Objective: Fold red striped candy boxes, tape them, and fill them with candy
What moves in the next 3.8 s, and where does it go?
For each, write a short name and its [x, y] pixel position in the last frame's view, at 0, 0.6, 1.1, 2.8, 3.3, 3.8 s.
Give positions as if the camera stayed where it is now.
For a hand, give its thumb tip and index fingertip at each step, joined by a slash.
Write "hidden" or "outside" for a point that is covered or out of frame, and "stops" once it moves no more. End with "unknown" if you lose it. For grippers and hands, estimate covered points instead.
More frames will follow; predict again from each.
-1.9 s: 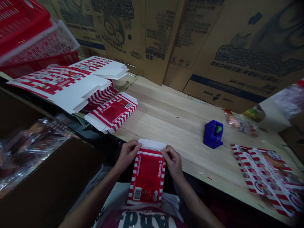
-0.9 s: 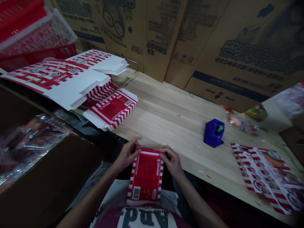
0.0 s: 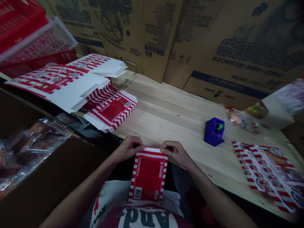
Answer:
left hand: [145, 148]/[142, 152] [146, 151]/[146, 150] [145, 151]/[147, 151] [149, 151]/[148, 153] [153, 151]/[152, 155] [154, 152]/[152, 155]
right hand: [160, 150]/[161, 154] [159, 150]/[162, 152] [161, 154]/[159, 151] [215, 143]/[214, 148] [167, 152]/[171, 151] [155, 157]/[160, 150]

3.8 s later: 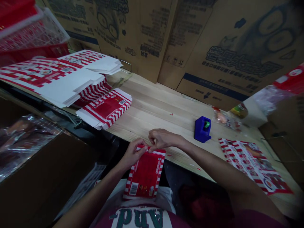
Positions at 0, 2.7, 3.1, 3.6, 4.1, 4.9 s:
red striped candy box: [146, 172] hidden hidden hidden hidden [261, 153]
red striped candy box: [105, 107] [105, 106] [107, 107] [122, 124] [126, 128] [134, 132]
left hand: [148, 147]/[147, 151] [115, 115]/[104, 97] [115, 117]/[105, 96] [126, 136]/[125, 114] [133, 138]/[130, 117] [128, 126]/[127, 130]

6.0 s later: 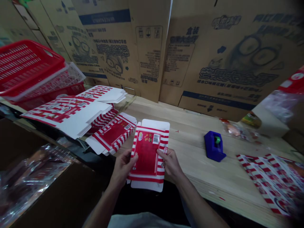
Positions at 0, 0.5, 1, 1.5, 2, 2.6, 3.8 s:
red striped candy box: [149, 155] [150, 177] [154, 190] [154, 189] [155, 192] [157, 193] [158, 194]
left hand: [138, 157]/[139, 154] [139, 157]/[139, 146] [144, 168]/[145, 157] [147, 161]/[146, 154] [147, 165]/[147, 166] [148, 165]/[149, 168] [154, 169]/[151, 170]
right hand: [157, 150]/[156, 150] [159, 166]/[155, 164] [167, 164]/[165, 158] [167, 165]/[166, 155] [167, 169]/[165, 169] [167, 169]/[170, 168] [168, 167]/[171, 172]

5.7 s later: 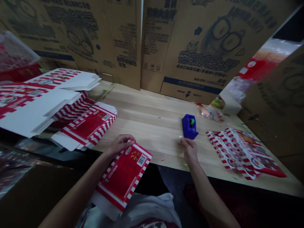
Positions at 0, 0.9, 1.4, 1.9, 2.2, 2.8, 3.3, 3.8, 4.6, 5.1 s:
red striped candy box: [123, 175] [141, 160] [136, 152] [134, 148] [134, 150] [122, 157] [121, 160] [124, 158] [126, 158] [130, 155]
clear candy packet: [210, 112] [210, 112] [211, 109] [200, 97] [185, 91] [164, 140] [161, 148] [160, 150] [162, 148] [151, 140]
left hand: [136, 141]/[134, 143] [142, 137]/[141, 136] unknown
right hand: [180, 138]/[179, 141] [158, 141]/[157, 143] [203, 114]/[204, 111] [208, 97]/[205, 97] [198, 87]/[194, 89] [158, 148]/[156, 151] [151, 156]/[148, 160] [147, 135]/[144, 137] [172, 136]/[170, 137] [152, 147]/[150, 144]

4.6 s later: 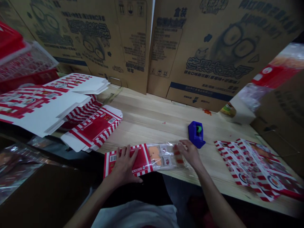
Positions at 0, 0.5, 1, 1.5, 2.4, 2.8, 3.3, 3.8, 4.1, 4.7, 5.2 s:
red striped candy box: [128, 163] [133, 160] [142, 176] [143, 186] [141, 191] [141, 193] [142, 190] stops
clear candy packet: [166, 156] [154, 147] hidden hidden hidden hidden hidden hidden hidden hidden hidden
left hand: [138, 181]/[137, 149] [144, 173]/[141, 146] [140, 164]/[130, 145] [137, 176]/[134, 157] [135, 166]/[136, 164] [135, 166]/[137, 166] [136, 161]/[135, 166] [137, 163]/[138, 166] [138, 162]/[138, 162] [138, 163]/[137, 164] [140, 165]/[139, 165]
right hand: [177, 144]/[175, 145] [155, 155]/[154, 151] [156, 155]/[162, 151] [155, 165]/[156, 156] [154, 163]/[153, 164] [151, 165]/[151, 165] [151, 161]/[153, 165] [154, 167]/[152, 163] [206, 139]/[206, 140] [202, 138]/[202, 141] [198, 147]/[199, 151]

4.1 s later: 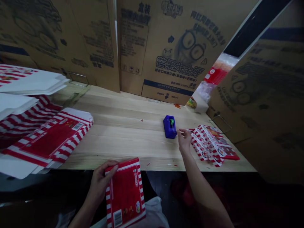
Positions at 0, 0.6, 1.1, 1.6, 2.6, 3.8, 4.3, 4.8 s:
red striped candy box: [125, 193] [123, 196] [121, 197] [119, 206] [116, 204] [176, 136] hidden hidden
left hand: [116, 167]/[116, 167] [115, 168]/[115, 170] [119, 169]/[117, 171] [124, 168]/[122, 169] [126, 171]/[123, 170] unknown
right hand: [178, 130]/[178, 131] [175, 129]/[175, 132] [172, 138]/[173, 141] [126, 168]/[130, 166] [125, 168]/[129, 164] [189, 136]/[186, 131] unknown

